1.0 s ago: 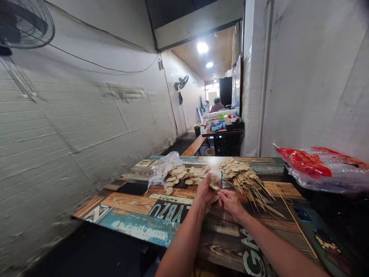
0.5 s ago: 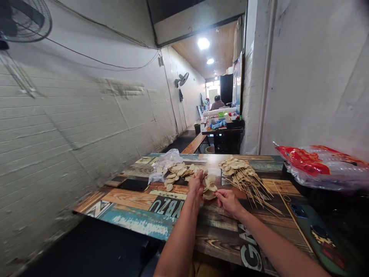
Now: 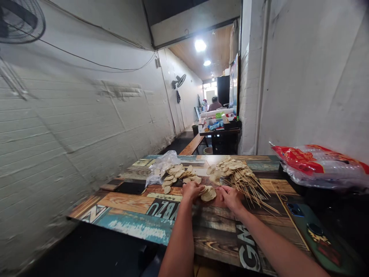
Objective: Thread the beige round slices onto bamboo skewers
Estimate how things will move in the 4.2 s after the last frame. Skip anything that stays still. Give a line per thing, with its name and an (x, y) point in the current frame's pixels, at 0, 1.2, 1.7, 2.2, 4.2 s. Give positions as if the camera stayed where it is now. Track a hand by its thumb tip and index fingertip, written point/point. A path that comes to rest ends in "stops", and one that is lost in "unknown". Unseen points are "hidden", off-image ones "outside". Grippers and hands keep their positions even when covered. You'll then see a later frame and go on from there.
left hand: (203, 186)/(198, 187) (186, 172)/(184, 174) (187, 172)/(186, 174) unknown
right hand: (218, 187)/(216, 193) (212, 199)/(211, 205) stops

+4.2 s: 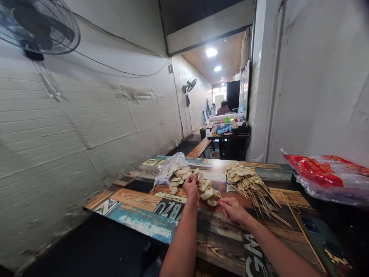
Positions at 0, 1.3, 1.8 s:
right hand: (219, 203)/(216, 208) (219, 198)/(217, 203) (223, 198)/(227, 207)

